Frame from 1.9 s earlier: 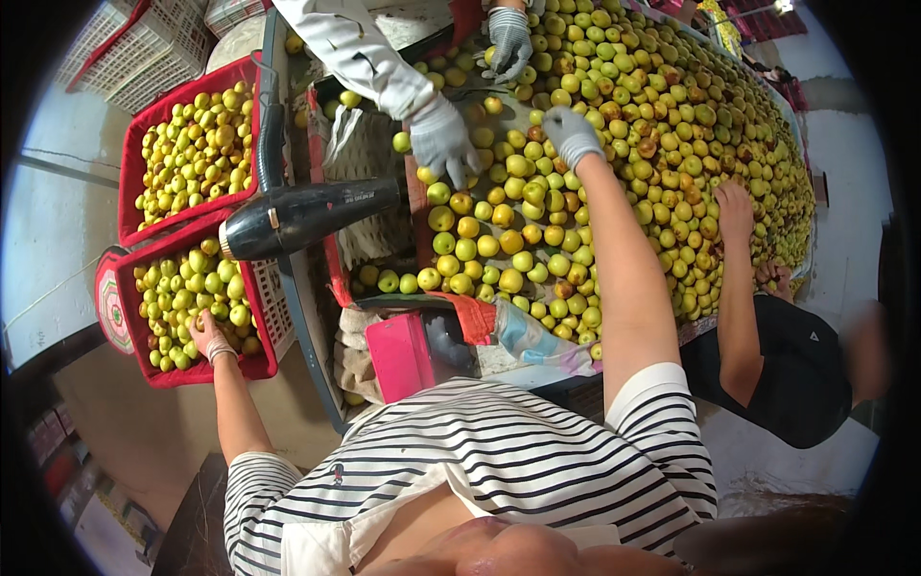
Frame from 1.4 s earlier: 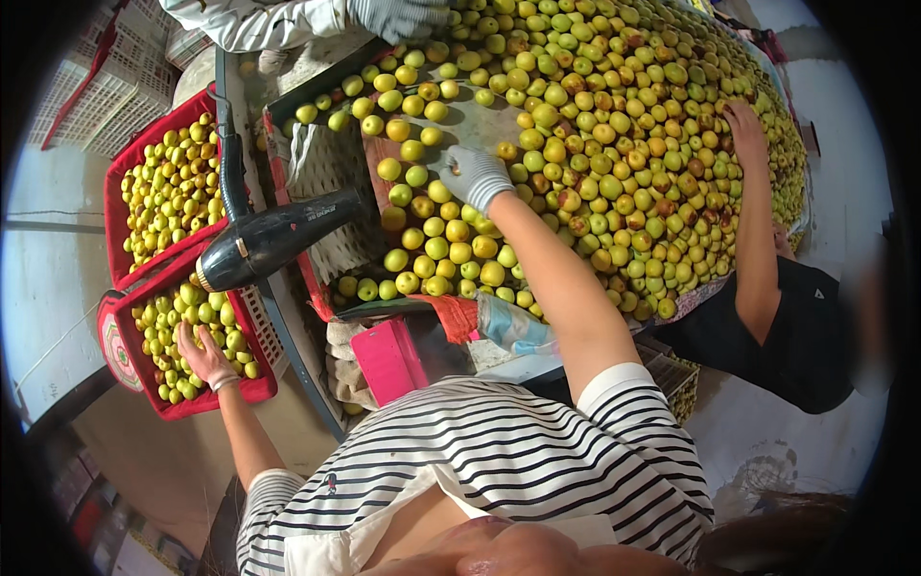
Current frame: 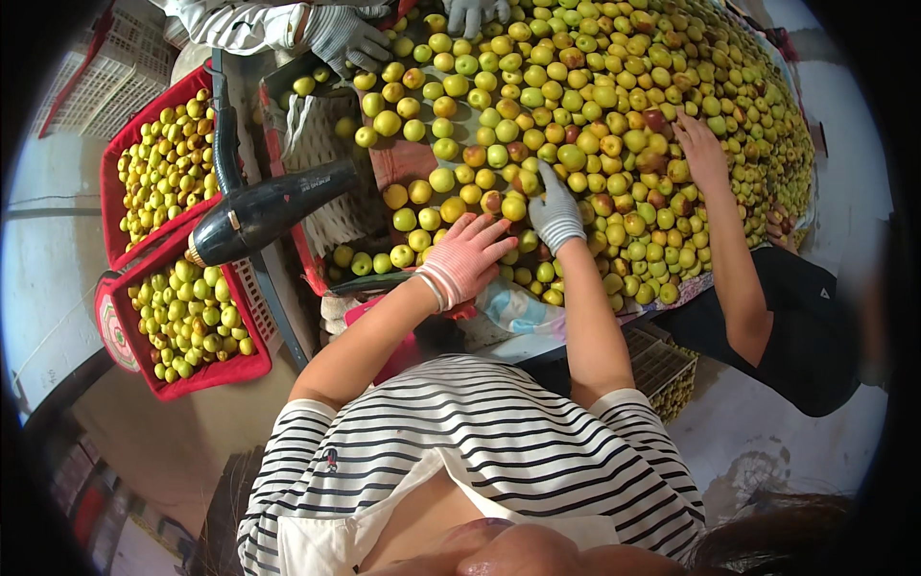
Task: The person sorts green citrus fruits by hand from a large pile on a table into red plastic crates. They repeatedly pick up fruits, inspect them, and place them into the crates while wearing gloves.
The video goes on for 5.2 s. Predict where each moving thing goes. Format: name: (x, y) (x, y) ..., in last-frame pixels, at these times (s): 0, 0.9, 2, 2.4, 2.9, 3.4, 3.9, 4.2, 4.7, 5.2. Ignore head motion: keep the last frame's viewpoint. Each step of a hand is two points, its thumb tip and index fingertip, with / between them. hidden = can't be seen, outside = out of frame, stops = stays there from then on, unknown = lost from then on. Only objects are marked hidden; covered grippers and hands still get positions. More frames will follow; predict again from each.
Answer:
handful of yellow-green fruits: hidden hidden hidden hidden hidden hidden hidden hidden (531, 182) (516, 248)
green fruit: hidden hidden (431, 230) (315, 269) (238, 301) (194, 321) hidden hidden hidden hidden
left hand: (491, 267)/(510, 236) (465, 141)/(443, 121) (457, 226)/(446, 234) (470, 231)/(459, 235) (328, 259)/(335, 262) (195, 312)/(183, 315) (356, 269)/(359, 247) (526, 244)/(541, 215) (530, 193)/(533, 183) (505, 213)/(521, 221)
right hand: (538, 199)/(539, 163) (489, 165)/(476, 153) (476, 136)/(489, 134) (534, 116)/(554, 97) (233, 47)/(242, 28) (624, 119)/(626, 108) (607, 125)/(603, 114) (599, 136)/(603, 126) (628, 150)/(622, 145) (564, 223)/(564, 207)

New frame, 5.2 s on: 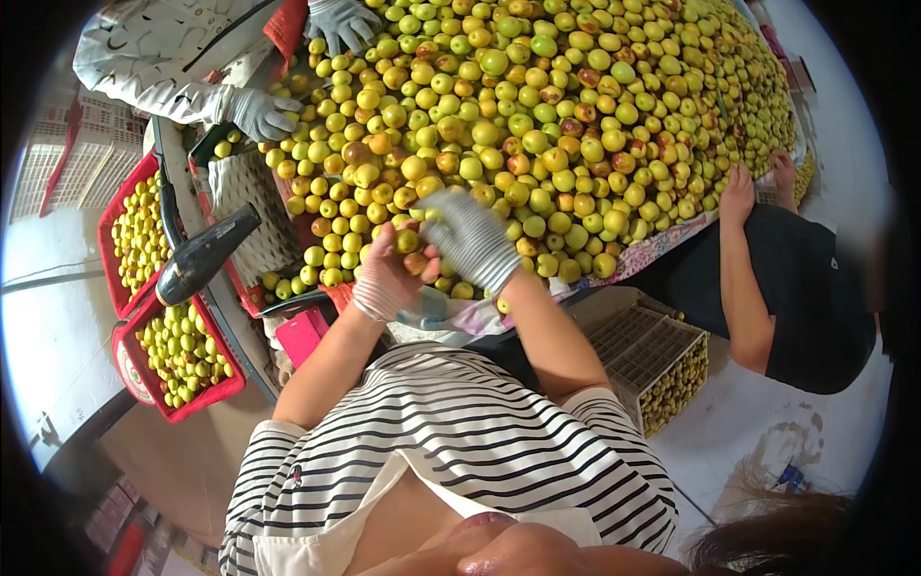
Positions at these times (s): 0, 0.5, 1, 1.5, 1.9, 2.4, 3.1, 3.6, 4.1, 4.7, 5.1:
handful of yellow-green fruits: (410, 249) (360, 276) (338, 283) (347, 250) (327, 247) (293, 263) (256, 308) (195, 320) hidden hidden hidden
left hand: (388, 219)/(415, 222) (335, 240)/(369, 246) (305, 249)/(334, 266) (327, 224)/(356, 204) (299, 230)/(333, 212) (259, 259)/(291, 237) (229, 310)/(248, 286) (168, 331)/(177, 300) (151, 337)/(141, 314) (313, 305)/(305, 277) (398, 213)/(411, 193)
right hand: (437, 216)/(441, 199) (495, 168)/(510, 158) (402, 201)/(410, 183) (434, 177)/(440, 151) (349, 230)/(349, 198) (378, 163)/(382, 153) (341, 175)/(342, 164) (248, 182)/(264, 174) (270, 126)/(274, 125) (245, 101)/(245, 75) (385, 130)/(377, 117)

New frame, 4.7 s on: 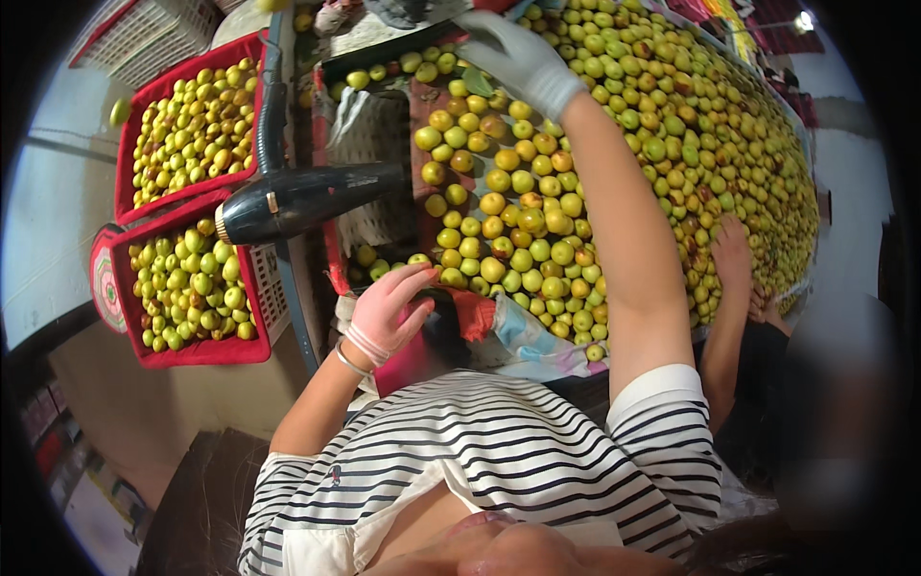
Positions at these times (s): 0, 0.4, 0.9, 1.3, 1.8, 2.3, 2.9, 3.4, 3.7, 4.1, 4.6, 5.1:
small handful of yellow-green fruits: hidden hidden hidden hidden hidden hidden hidden (455, 194) (436, 259) (400, 282) (157, 209) hidden
left hand: (428, 305)/(435, 274) (526, 240)/(545, 226) (499, 249)/(516, 238) (461, 242)/(465, 236) (535, 252)/(552, 240) (510, 213)/(518, 198) (504, 200)/(525, 182) (471, 200)/(460, 191) (427, 214)/(456, 231) (361, 246)/(406, 251) (135, 199)/(161, 179) (142, 160)/(155, 154)
right hand: (463, 54)/(462, 24) (544, 157)/(538, 140) (448, 45)/(443, 40) (463, 163)/(456, 157) (577, 182)/(584, 170) (611, 240)/(613, 221) (519, 277)/(528, 236) (583, 183)/(589, 179) (543, 187)/(547, 172) (482, 207)/(480, 183) (476, 229)/(466, 214) (560, 168)/(561, 158)

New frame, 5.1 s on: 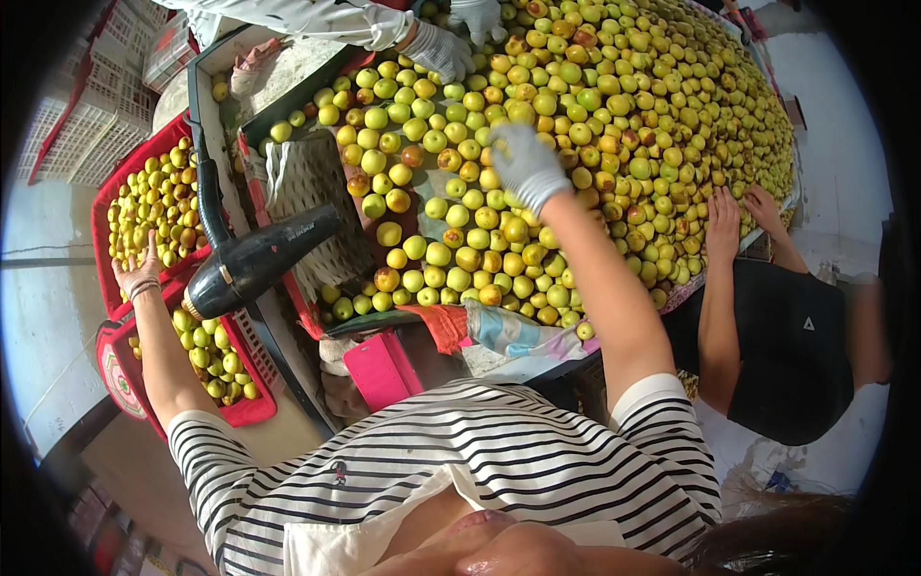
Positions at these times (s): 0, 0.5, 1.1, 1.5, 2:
left hand: (120, 253)/(131, 244) (129, 266)/(131, 264) (176, 195)/(171, 191) (143, 230)/(130, 234) (181, 259)/(170, 272)
right hand: (497, 155)/(497, 145) (521, 158)/(518, 124) (526, 170)/(535, 148) (529, 166)/(535, 150) (541, 166)/(544, 153)

